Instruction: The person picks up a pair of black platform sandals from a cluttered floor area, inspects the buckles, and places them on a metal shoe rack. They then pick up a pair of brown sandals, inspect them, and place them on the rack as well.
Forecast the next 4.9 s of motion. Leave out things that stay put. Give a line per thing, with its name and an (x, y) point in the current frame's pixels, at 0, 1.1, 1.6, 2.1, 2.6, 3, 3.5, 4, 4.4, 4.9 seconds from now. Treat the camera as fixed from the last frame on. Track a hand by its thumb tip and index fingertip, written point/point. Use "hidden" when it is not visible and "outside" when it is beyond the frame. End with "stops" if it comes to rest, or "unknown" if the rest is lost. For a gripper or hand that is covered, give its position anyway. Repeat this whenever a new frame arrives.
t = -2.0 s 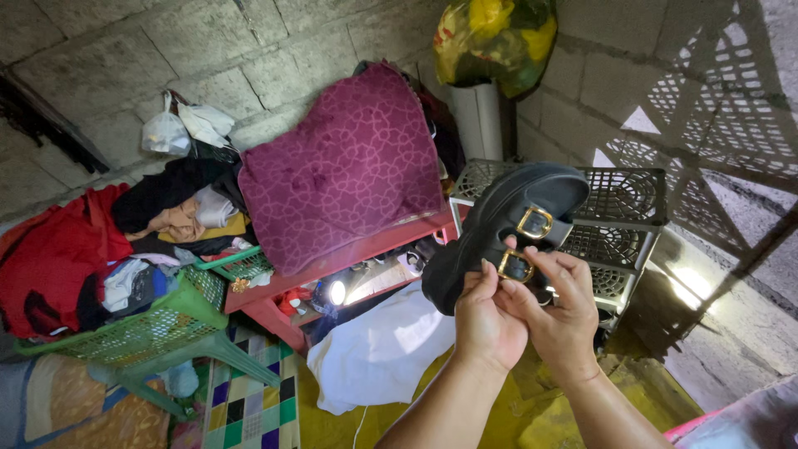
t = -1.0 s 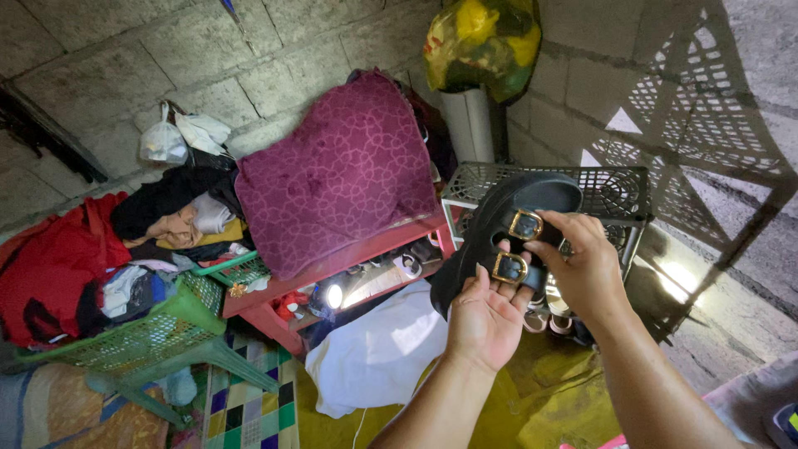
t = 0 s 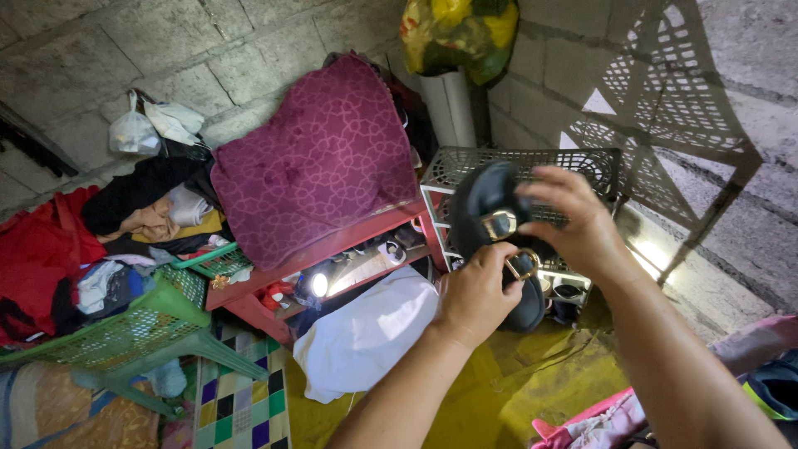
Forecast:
black platform sandal with gold buckles: (499, 237) (453, 226) (439, 221) (430, 219) (427, 212) (423, 214) (426, 211) (450, 228) (465, 253) (478, 292)
left hand: (520, 281)/(510, 252) (464, 232)/(466, 224) (447, 234)/(451, 223) (445, 242)/(446, 211) (434, 236)/(441, 213) (433, 237)/(433, 224) (436, 229)/(435, 217) (455, 233)/(435, 219) (458, 253)/(434, 232) (460, 299)/(455, 303)
right hand: (521, 228)/(518, 194) (490, 248)/(486, 235) (478, 232)/(478, 234) (464, 248)/(474, 214) (463, 245)/(473, 214) (460, 245)/(466, 214) (455, 242)/(473, 196) (498, 254)/(508, 256) (489, 292)/(492, 293) (499, 310)/(497, 316)

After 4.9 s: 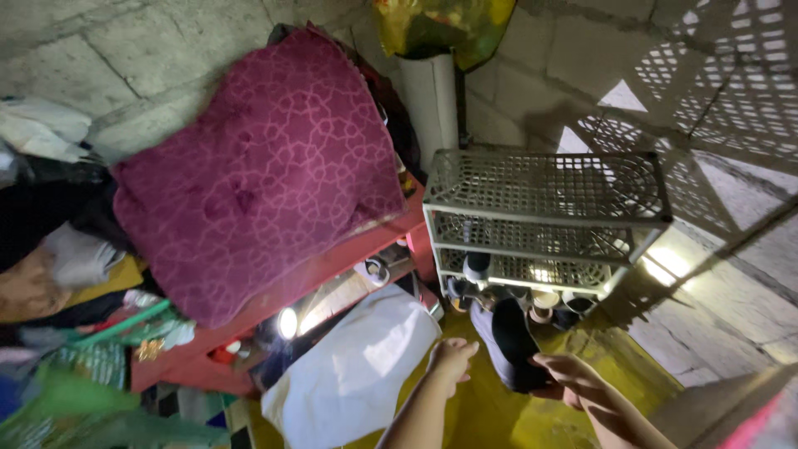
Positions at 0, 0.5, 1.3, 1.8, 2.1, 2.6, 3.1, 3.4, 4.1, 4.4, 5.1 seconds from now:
black platform sandal with gold buckles: (509, 342) (474, 298) (465, 291) (473, 293) (469, 289) (462, 272) (454, 265) stops
black platform sandal with gold buckles: (476, 263) (476, 263) (482, 268) (507, 277) (501, 273) (484, 270) (485, 283) (505, 265) (500, 225) (509, 219) (527, 223)
left hand: (478, 344)/(468, 345) (480, 326)/(462, 310) (457, 312)/(449, 293) (461, 312)/(462, 302) (459, 307)/(453, 297) (454, 275)/(445, 277) (484, 308)/(489, 310) (493, 294)/(499, 297) (480, 260)/(492, 253) (480, 256)/(495, 248) (485, 254)/(499, 256)
right hand: (533, 357)/(525, 359) (496, 326)/(495, 324) (495, 277)/(498, 282) (532, 291)/(537, 293) (524, 297)/(526, 295) (505, 296)/(506, 295) (497, 370)/(498, 364) (506, 361)/(524, 351) (516, 306)/(533, 282) (504, 293)/(528, 267) (509, 289)/(530, 260)

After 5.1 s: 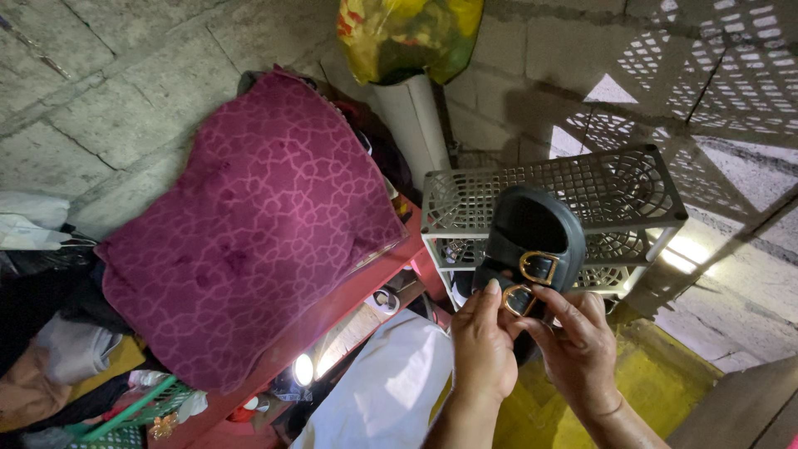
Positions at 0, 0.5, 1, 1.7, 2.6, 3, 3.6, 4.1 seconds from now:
black platform sandal with gold buckles: (529, 264) (518, 259) (519, 278) (522, 320) (499, 294) (498, 294) (503, 285) (503, 285)
left hand: (490, 285)/(505, 286) (493, 282)/(510, 287) (502, 287)/(517, 282) (484, 332)/(478, 324) (468, 305)/(459, 308) (468, 307)/(454, 313) (486, 306)/(494, 314) (524, 263)/(551, 281)
right hand: (521, 321)/(539, 288) (522, 320)/(540, 282) (517, 365)/(534, 327) (532, 348)/(532, 345) (506, 298)/(518, 288) (503, 296)/(517, 285) (511, 297)/(512, 299) (524, 291)/(529, 269)

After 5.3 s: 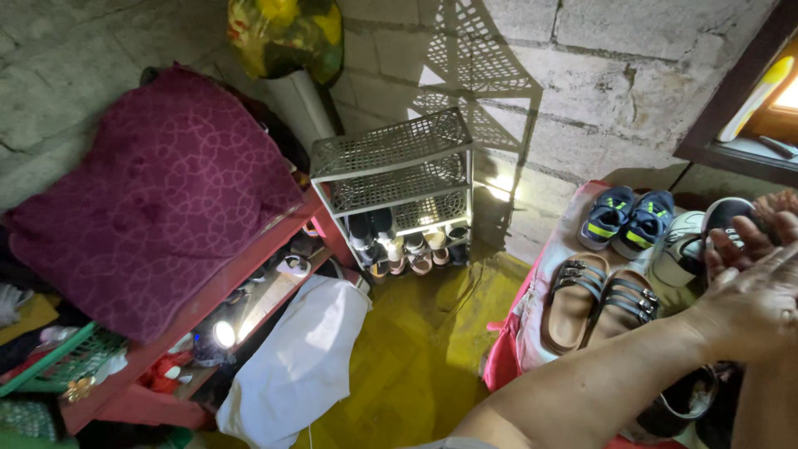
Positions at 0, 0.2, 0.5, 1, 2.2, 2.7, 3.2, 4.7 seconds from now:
black platform sandal with gold buckles: (360, 231) (360, 231) (360, 231) (360, 231) (360, 231) (360, 231) (360, 231) (344, 217)
black platform sandal with gold buckles: (383, 224) (383, 224) (383, 224) (383, 224) (407, 237) (381, 246) (386, 235) (370, 226)
left hand: outside outside/(782, 244) (560, 219)/(566, 214) (365, 235)/(377, 240) (350, 245)/(356, 246) (367, 248)/(365, 241) (367, 236)/(360, 235) (358, 226)/(350, 209)
right hand: (796, 259)/(781, 226) (797, 251)/(748, 222) (643, 195)/(587, 193) (400, 236)/(396, 238) (434, 232)/(435, 236) (430, 235)/(426, 235) (391, 253)/(387, 250) (382, 234)/(377, 239)

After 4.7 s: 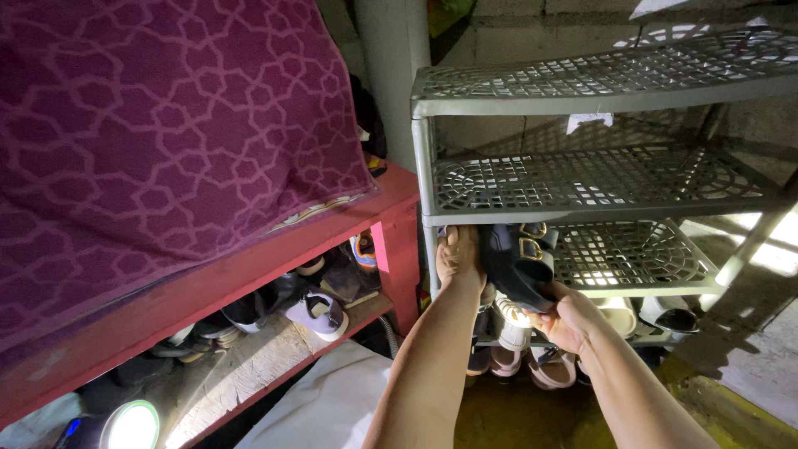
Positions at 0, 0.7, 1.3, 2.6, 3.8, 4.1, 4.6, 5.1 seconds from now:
black platform sandal with gold buckles: (456, 233) (450, 231) (454, 247) (455, 249) (451, 253) (451, 253) (460, 255) (468, 255)
black platform sandal with gold buckles: (517, 259) (515, 256) (498, 252) (503, 252) (485, 256) (493, 255) (516, 258) (519, 255)
left hand: (482, 257)/(470, 221) (479, 261)/(464, 221) (471, 294)/(452, 267) (478, 301)/(452, 270) stops
right hand: (541, 281)/(524, 289) (539, 281)/(523, 281) (518, 270)/(506, 274) (495, 270)/(544, 222) (518, 267)/(511, 227) (520, 273)/(510, 231) (534, 272)/(541, 233) (545, 261)/(536, 231)

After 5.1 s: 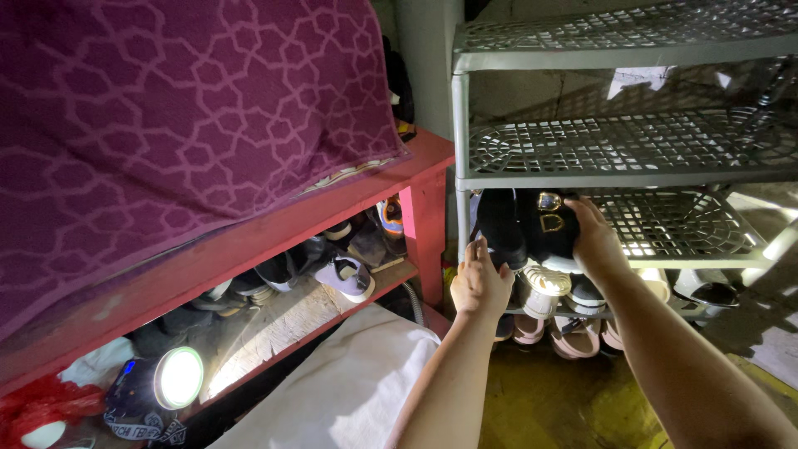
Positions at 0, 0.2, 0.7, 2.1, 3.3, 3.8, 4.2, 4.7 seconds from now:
black platform sandal with gold buckles: (550, 226) (554, 227) (550, 229) (606, 255) (547, 230) (545, 230) stops
left hand: (505, 267)/(479, 238) (506, 267)/(480, 238) (501, 267)/(476, 238) (557, 275)/(531, 274) (500, 236)/(476, 254) (500, 237)/(476, 254) (497, 237)/(471, 256) (555, 252)/(563, 279)
right hand: (576, 232)/(569, 202) (587, 240)/(592, 209) (563, 266)/(582, 248) (600, 291)/(608, 281) (563, 238)/(561, 247) (556, 231)/(560, 251) (554, 234)/(557, 257) (589, 225)/(604, 233)

